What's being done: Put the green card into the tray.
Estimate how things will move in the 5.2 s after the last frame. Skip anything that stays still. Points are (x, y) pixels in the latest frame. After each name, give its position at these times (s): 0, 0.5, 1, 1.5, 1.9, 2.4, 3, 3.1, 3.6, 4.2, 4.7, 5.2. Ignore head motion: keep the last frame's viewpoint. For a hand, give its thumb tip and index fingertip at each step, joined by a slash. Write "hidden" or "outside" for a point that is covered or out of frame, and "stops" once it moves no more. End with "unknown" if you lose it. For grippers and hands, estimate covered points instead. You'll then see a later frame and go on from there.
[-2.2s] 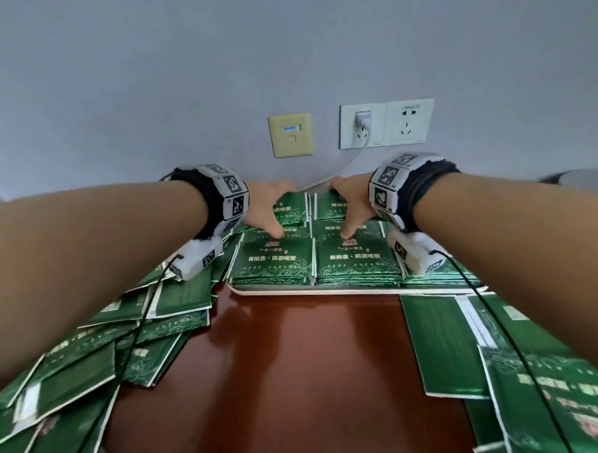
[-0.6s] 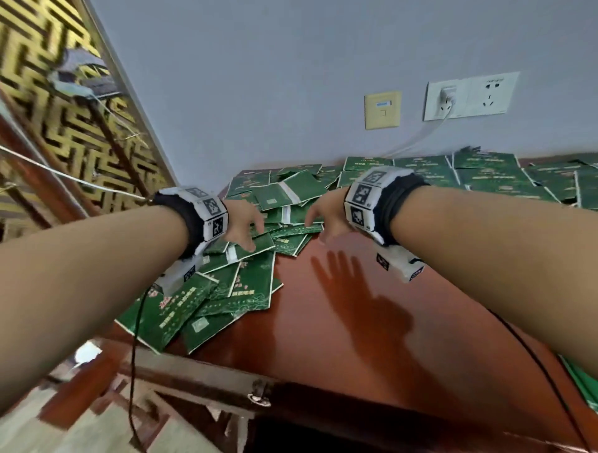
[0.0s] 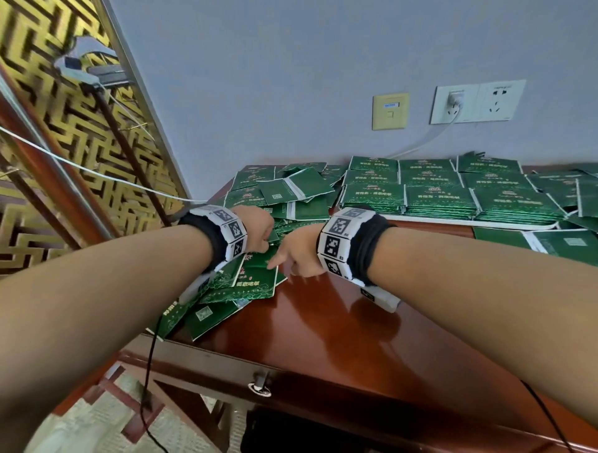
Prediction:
green card: (173, 316) (173, 316) (173, 316) (173, 316) (160, 314) (190, 278) (344, 248) (356, 249) (363, 255) (364, 254) (356, 256) (381, 169)
green card: (250, 247) (250, 247) (243, 251) (242, 253) (267, 249) (297, 253) (456, 229) (460, 235) (442, 280) (436, 276) (428, 259) (434, 171)
left hand: (264, 243)/(262, 241) (284, 237)/(282, 242) (202, 270)/(212, 254) (207, 282)/(208, 276) (196, 311)/(182, 246) (201, 266)/(205, 235) (351, 240)/(347, 209) (364, 242)/(363, 210) (361, 277)/(348, 228) (357, 278)/(358, 236) (360, 276)/(351, 231) (370, 200)/(372, 154)
right hand: (297, 260)/(263, 258) (302, 265)/(286, 266) (291, 251)/(279, 227) (290, 232)/(285, 235) (317, 253)/(317, 246) (334, 253)/(338, 248) (435, 192)/(432, 182) (445, 201)/(446, 194) (410, 278)/(396, 244) (432, 295)/(416, 251) (409, 291)/(415, 244) (427, 204)/(429, 164)

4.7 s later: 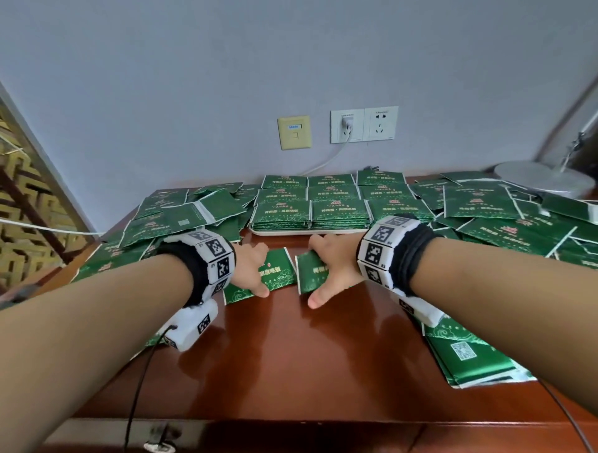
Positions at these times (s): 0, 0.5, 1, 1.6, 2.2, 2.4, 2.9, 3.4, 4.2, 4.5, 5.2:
green card: (263, 276) (281, 189) (288, 182) stops
green card: (322, 271) (327, 191) (328, 179) stops
green card: hidden hidden hidden hidden (208, 264) (208, 264) (202, 267) (215, 269) (248, 275) (273, 270) (315, 262)
green card: hidden hidden hidden hidden hidden hidden hidden hidden (198, 282) (239, 289) (257, 288)
left hand: (270, 296)/(261, 250) (275, 218)/(275, 173) (287, 192)/(290, 165) (284, 181)/(286, 165) (202, 235)/(204, 220) (188, 271)/(195, 254) (168, 305)/(190, 271) (185, 313)/(200, 261) (202, 306)/(200, 262) (207, 307)/(210, 268) (255, 284)/(229, 249)
right hand: (311, 304)/(317, 256) (326, 218)/(325, 181) (323, 186)/(318, 164) (326, 176)/(312, 172) (265, 224)/(245, 213) (241, 249)/(216, 242) (231, 263)/(203, 269) (260, 270)/(240, 285) (251, 301)/(250, 246) (283, 276)/(288, 255) (322, 264)/(321, 245)

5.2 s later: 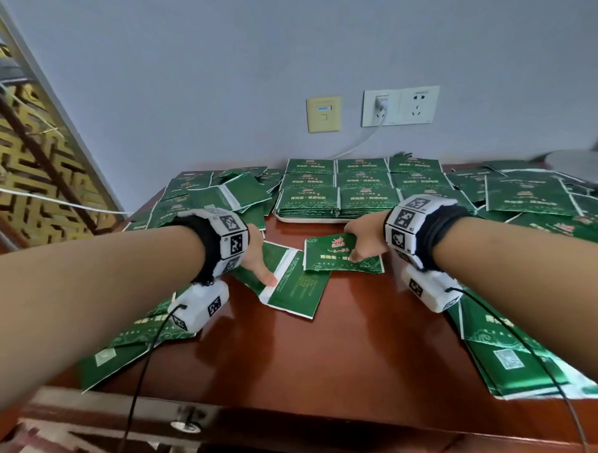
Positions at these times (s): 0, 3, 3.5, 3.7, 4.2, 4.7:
green card: (342, 253) (408, 159) (413, 162) stops
green card: (282, 277) (432, 178) (421, 178) stops
green card: (141, 298) (141, 298) (141, 298) (141, 298) (141, 298) (124, 304)
left hand: (280, 273)/(254, 235) (425, 189)/(424, 172) (395, 169)/(398, 157) (354, 183)/(357, 169) (206, 257)/(220, 238) (162, 311)/(170, 250)
right hand: (350, 256)/(349, 236) (422, 163)/(412, 146) (408, 165)/(394, 148) (375, 179)/(362, 159) (266, 265)/(250, 241) (180, 319)/(192, 268)

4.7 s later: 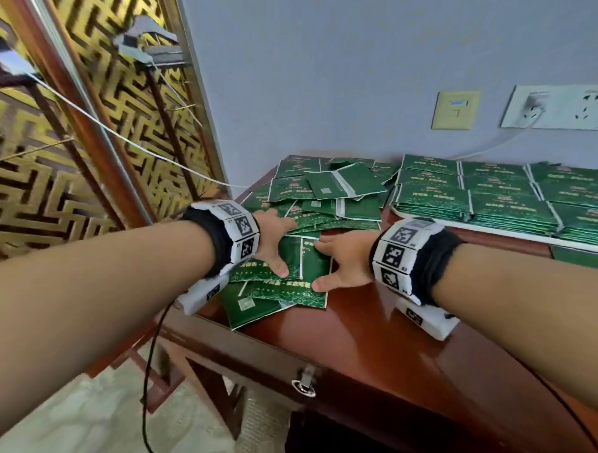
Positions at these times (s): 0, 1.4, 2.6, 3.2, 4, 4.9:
green card: (266, 262) (359, 273) (378, 254) (391, 254) (453, 157) (440, 161)
green card: (301, 277) (419, 296) (480, 256) (466, 255) (514, 165) (496, 165)
left hand: (287, 276)/(294, 222) (383, 299)/(379, 246) (399, 234)/(395, 209) (393, 280)/(383, 239) (444, 187)/(447, 141) (431, 173)/(445, 146)
right hand: (308, 288)/(313, 243) (405, 322)/(401, 250) (460, 251)/(489, 234) (452, 283)/(462, 232) (524, 191)/(513, 146) (492, 171)/(483, 146)

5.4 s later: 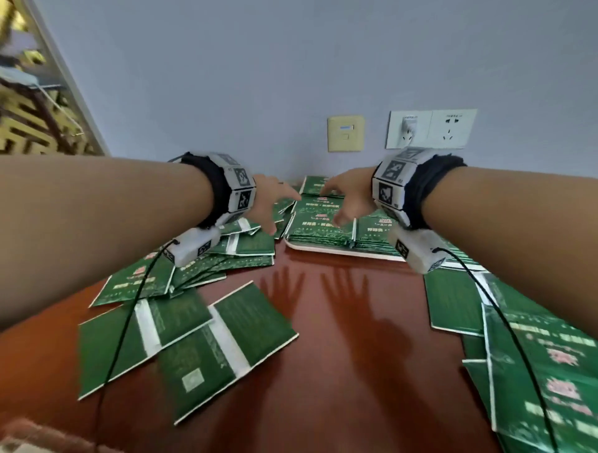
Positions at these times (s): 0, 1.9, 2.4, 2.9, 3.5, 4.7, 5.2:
green card: (142, 332) (257, 328) (285, 285) (296, 306) (281, 330) (328, 206) (332, 203)
green card: (227, 346) hidden (373, 297) (368, 297) (368, 292) (376, 208) (381, 207)
left hand: (275, 230)/(298, 193) (293, 334)/(280, 279) (309, 281)/(300, 243) (305, 357)/(299, 286) (307, 384)/(301, 305) (327, 219)/(339, 181) (331, 212)/(339, 190)

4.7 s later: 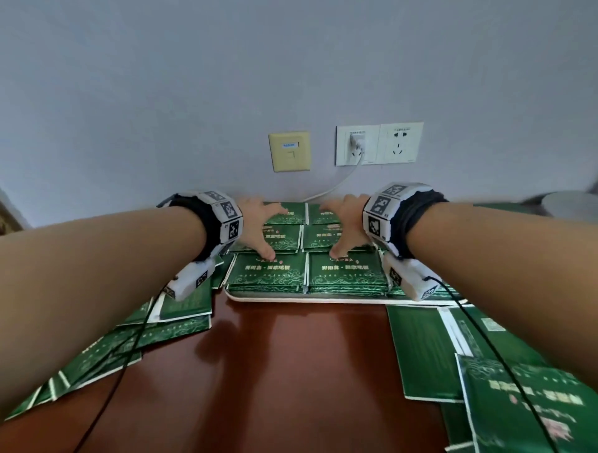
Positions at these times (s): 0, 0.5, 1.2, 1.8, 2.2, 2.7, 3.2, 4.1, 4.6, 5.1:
green card: hidden hidden hidden (113, 345) (113, 345) (125, 377) (165, 411) (169, 332) (186, 365) (214, 321)
green card: hidden hidden hidden (144, 340) (144, 358) (182, 383) (238, 414) (266, 329) (284, 380) (301, 363)
left hand: (275, 256)/(286, 208) (279, 246)/(287, 219) (155, 301)/(175, 265) (90, 404)/(127, 363) (76, 434)/(125, 401) outside/(159, 433) outside/(163, 402) (131, 363)/(141, 347) (160, 376)/(186, 345) (208, 394)/(215, 306)
right hand: (332, 255)/(324, 204) (338, 246)/(327, 223) (258, 304)/(241, 266) (177, 351)/(174, 320) (182, 378)/(192, 350) (227, 438)/(224, 407) outside/(229, 337) (257, 375)/(266, 295) (275, 400)/(288, 353) (298, 423)/(291, 326)

